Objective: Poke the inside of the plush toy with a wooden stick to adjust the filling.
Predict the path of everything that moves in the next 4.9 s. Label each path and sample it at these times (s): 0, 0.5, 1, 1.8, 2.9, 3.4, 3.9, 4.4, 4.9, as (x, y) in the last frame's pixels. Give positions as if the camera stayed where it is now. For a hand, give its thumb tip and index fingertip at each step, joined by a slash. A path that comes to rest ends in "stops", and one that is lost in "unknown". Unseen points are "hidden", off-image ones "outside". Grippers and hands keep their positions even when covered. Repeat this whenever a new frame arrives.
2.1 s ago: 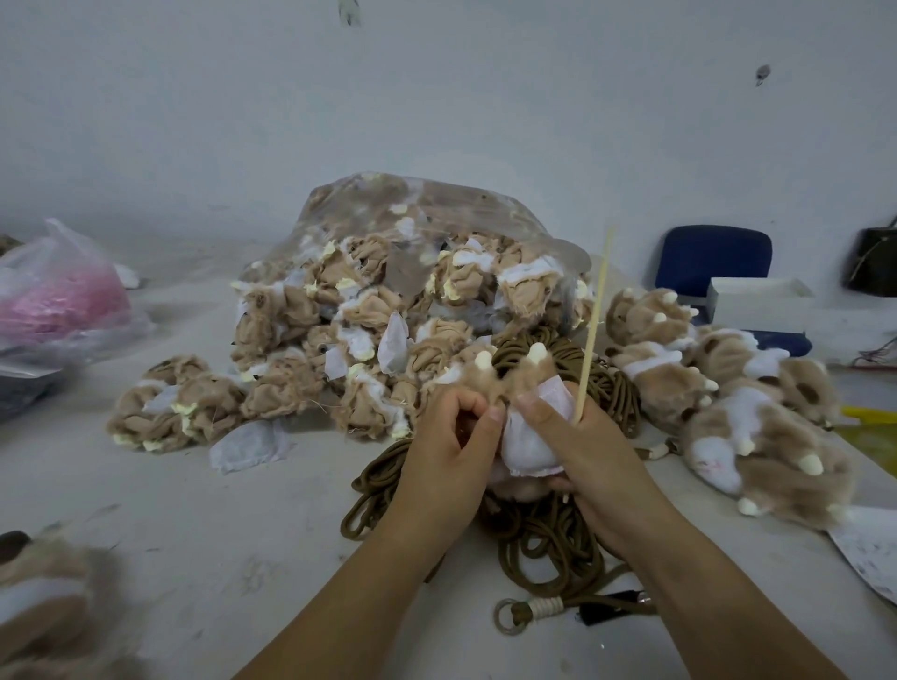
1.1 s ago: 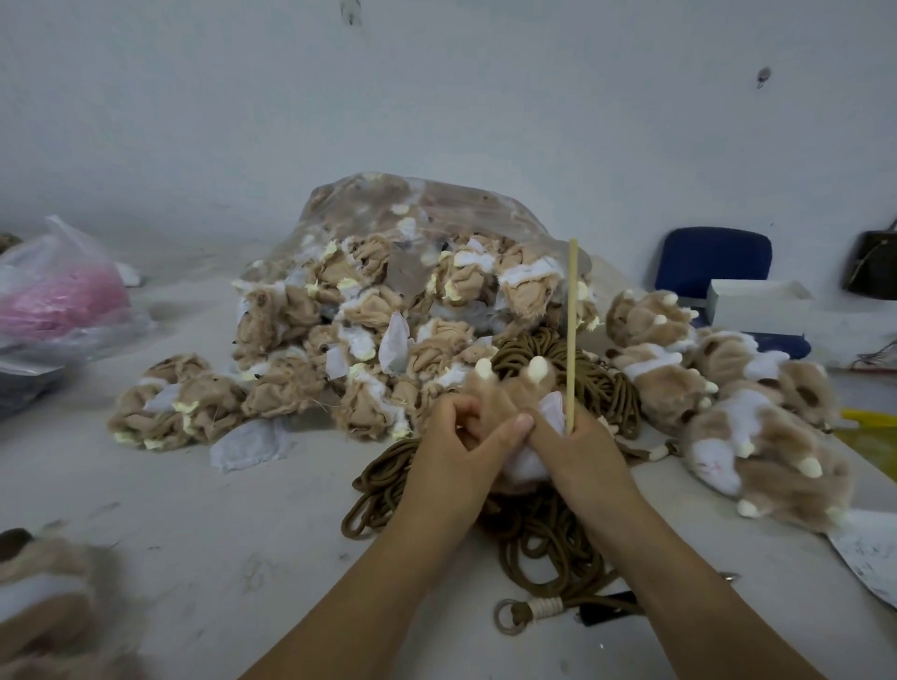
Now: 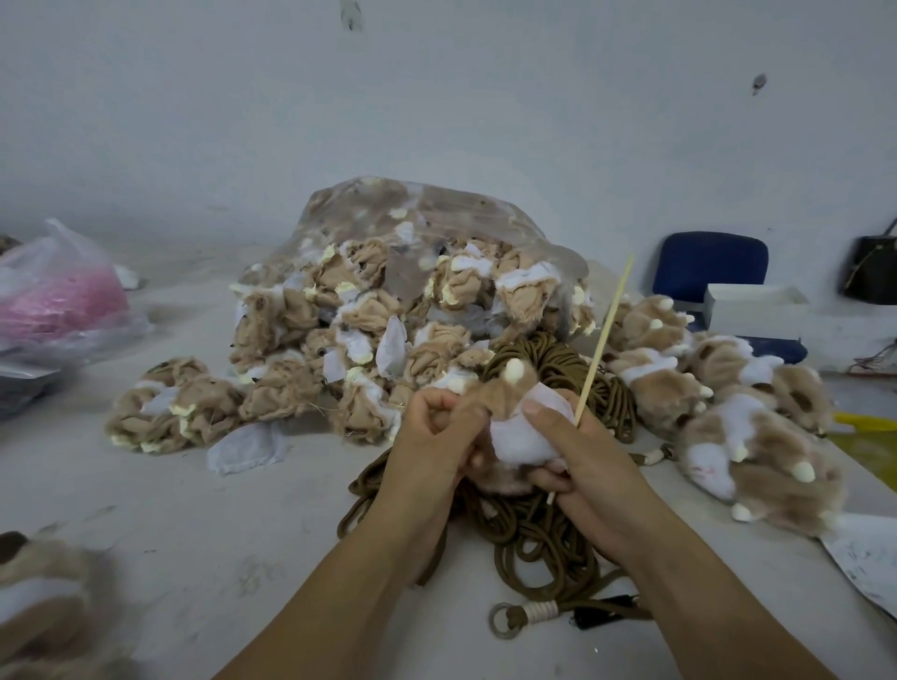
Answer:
tan and white plush toy: (514, 425) (499, 426) (501, 430) (490, 430) (513, 436) (491, 437) (517, 426) (500, 431) (515, 424)
thin wooden stick: (594, 365) (468, 390) (534, 365) (543, 344) (565, 361) (521, 361) (578, 345) (526, 346) (586, 329)
left hand: (489, 408)/(468, 408) (475, 405)/(467, 410) (488, 406)/(470, 407) (458, 414)/(464, 417) (511, 424)/(485, 431) (476, 415)/(454, 434) (531, 435)/(513, 418) (482, 402)/(498, 420) (518, 428)/(520, 380)
right hand: (521, 399)/(518, 405) (488, 425)/(467, 405) (492, 415)/(502, 403) (485, 433)/(478, 421) (509, 421)/(496, 417) (483, 446)/(474, 406) (517, 411)/(506, 388) (494, 414)/(473, 404) (538, 387)/(504, 390)

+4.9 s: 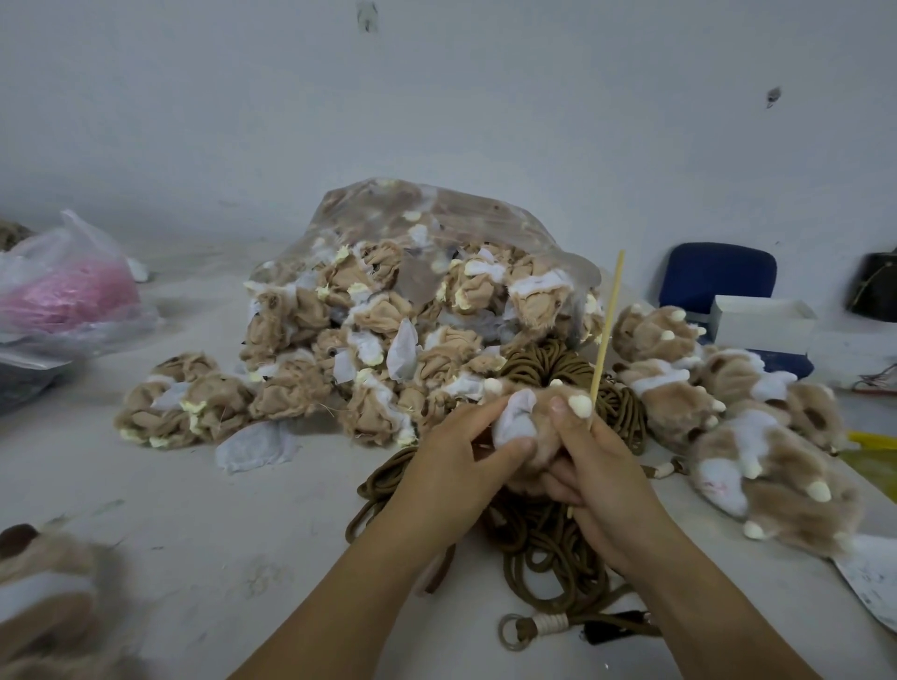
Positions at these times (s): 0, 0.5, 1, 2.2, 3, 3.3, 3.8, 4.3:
tan and white plush toy: (530, 435) (531, 425) (528, 449) (527, 433) (524, 453) (520, 449) (530, 430) (519, 449)
thin wooden stick: (605, 341) (603, 341) (596, 336) (585, 348) (571, 361) (583, 352) (625, 318) (624, 338)
left hand: (532, 438)/(536, 390) (535, 428)/(516, 402) (540, 434)/(505, 359) (518, 420)/(508, 431) (507, 419)/(507, 436) (489, 401)/(498, 425) (493, 396)/(483, 412) (484, 381)/(493, 406)
right hand: (555, 398)/(519, 399) (553, 397)/(531, 416) (559, 401)/(516, 413) (522, 410)/(531, 404) (518, 426)/(515, 418) (525, 419)/(524, 427) (560, 394)/(568, 414) (563, 390)/(556, 405)

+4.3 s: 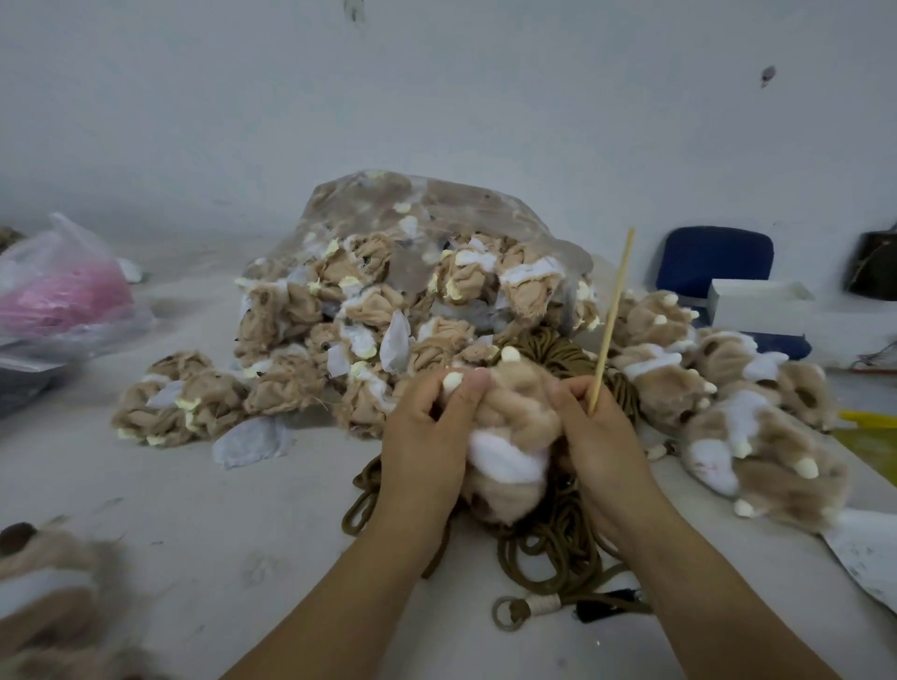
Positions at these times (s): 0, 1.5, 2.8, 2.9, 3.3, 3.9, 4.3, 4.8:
tan and white plush toy: (509, 435) (495, 398) (482, 408) (498, 407) (470, 414) (422, 395) (453, 408) (454, 421)
thin wooden stick: (611, 322) (609, 357) (567, 343) (582, 340) (578, 332) (484, 408) (492, 414) (493, 426)
left hand: (473, 369)/(481, 393) (453, 377)/(471, 372) (469, 385)/(443, 354) (492, 402)/(489, 368) (436, 385)/(452, 388) (366, 369)/(375, 368) (409, 370)/(430, 368) (400, 363)/(425, 362)
right hand: (552, 376)/(546, 391) (547, 401)/(538, 401) (508, 414)/(506, 411) (516, 408)/(514, 407) (539, 386)/(520, 414) (540, 429)/(575, 467) (522, 429)/(555, 468) (516, 437)/(540, 475)

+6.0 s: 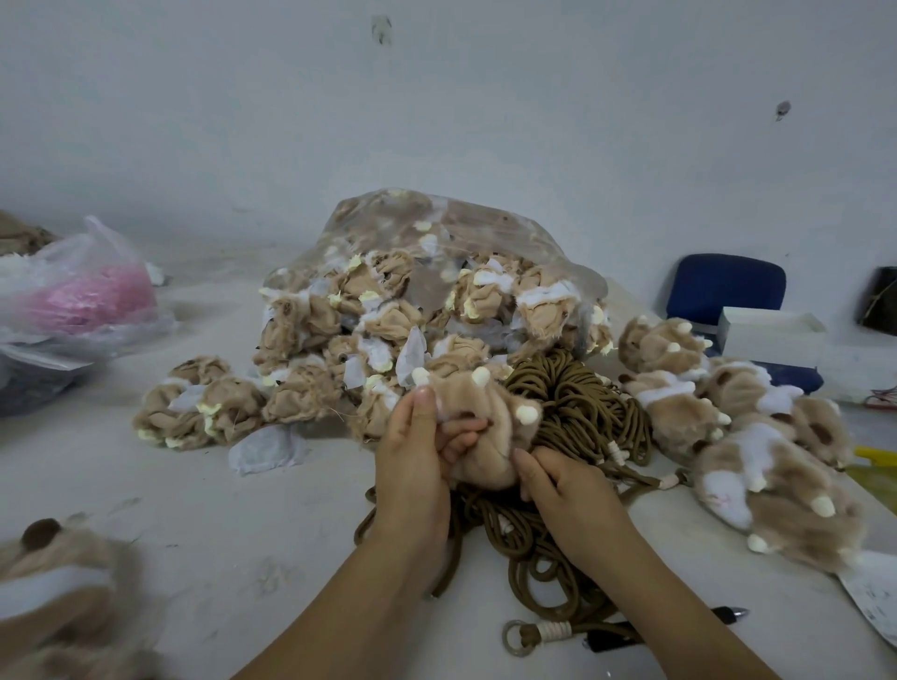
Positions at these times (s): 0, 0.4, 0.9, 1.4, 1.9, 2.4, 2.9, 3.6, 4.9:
tan and white plush toy: (481, 425) (474, 436) (469, 431) (483, 433) (460, 426) (476, 426) (458, 429) (459, 429) (457, 379)
thin wooden stick: (503, 447) (505, 447) (499, 443) (497, 442) (495, 441) (496, 443) (496, 445) (487, 445) (519, 418)
left hand: (425, 384)/(445, 382) (431, 378)/(453, 379) (406, 379)/(444, 375) (434, 383)/(464, 379) (418, 378)/(432, 370) (439, 382)/(459, 378) (404, 370)/(442, 366) (405, 374)/(438, 375) (434, 388)/(464, 405)
right hand: (517, 454)/(525, 494) (525, 458)/(543, 492) (526, 456)/(545, 491) (515, 452)/(531, 491) (518, 456)/(531, 491) (510, 447)/(527, 493) (523, 457)/(544, 496) (506, 457)/(522, 498) (544, 436)/(552, 485)

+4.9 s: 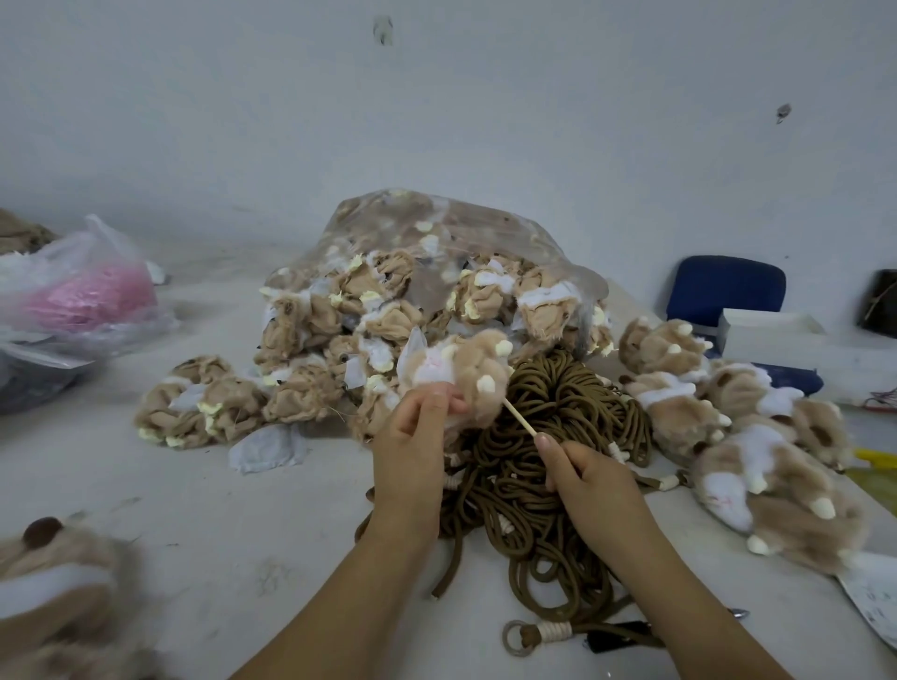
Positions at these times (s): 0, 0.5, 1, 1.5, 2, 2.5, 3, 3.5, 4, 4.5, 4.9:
tan and white plush toy: (458, 379) (454, 381) (466, 383) (480, 412) (461, 425) (473, 435) (479, 437) (511, 399) (460, 414) (493, 460) (538, 506)
thin wooden stick: (520, 418) (510, 427) (504, 415) (535, 428) (517, 438) hidden hidden hidden (549, 428) (619, 402) (681, 485)
left hand: (435, 387)/(465, 405) (437, 384)/(461, 412) (437, 383)/(445, 387) (455, 385)/(478, 384) (439, 379)/(463, 395) (442, 388)/(469, 398) (443, 381)/(468, 388) (484, 396)/(494, 390) (446, 403)/(434, 381) (470, 381)/(480, 397) (546, 463)/(528, 455)
right hand: (544, 436)/(552, 485) (536, 445)/(553, 492) (530, 441)/(549, 490) (547, 434)/(569, 484) (539, 454)/(578, 494) (526, 457)/(564, 495) (526, 455)/(559, 499) (551, 425)/(557, 482) (574, 444)/(616, 484) (649, 438)/(644, 464) (575, 415)/(565, 427)

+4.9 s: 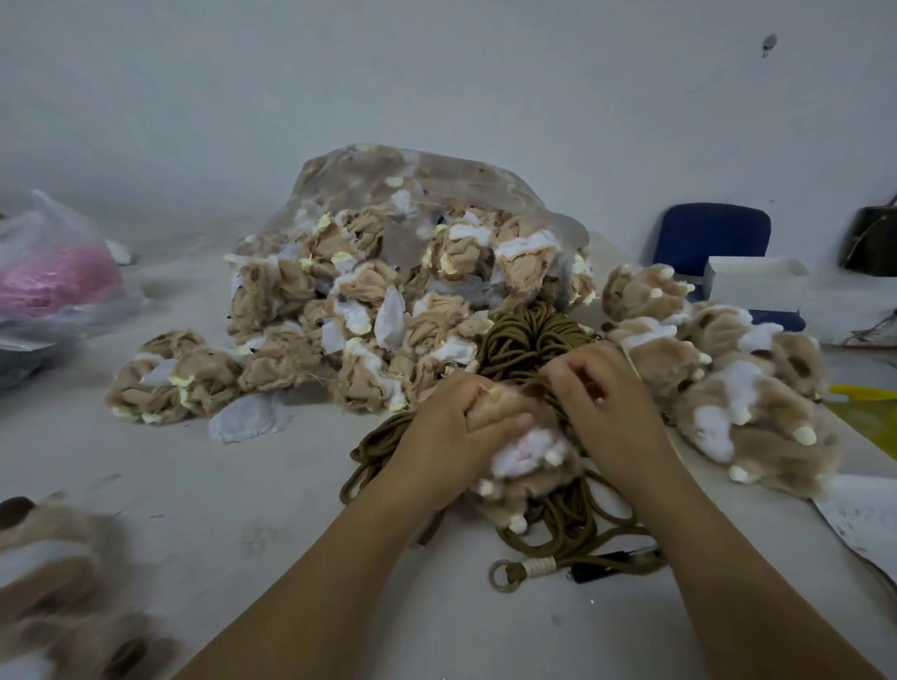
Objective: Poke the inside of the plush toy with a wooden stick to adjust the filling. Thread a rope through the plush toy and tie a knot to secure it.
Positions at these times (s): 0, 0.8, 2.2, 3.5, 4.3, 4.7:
tan and white plush toy: (521, 456) (526, 472) (505, 479) (496, 492) stops
brown rope with metal ring and white binding: (540, 566) (540, 566) (558, 390) (539, 412) (533, 409) (544, 408)
left hand: (528, 413)/(509, 406) (530, 420)/(536, 396) (511, 391)/(522, 404) (499, 383)/(505, 402) (493, 383)/(503, 403) (499, 390)/(506, 395)
right hand: (554, 362)/(546, 376) (509, 393)/(508, 396) (545, 342)/(533, 350) (506, 408)/(497, 367) (505, 407)/(501, 398) (510, 391)/(507, 391)

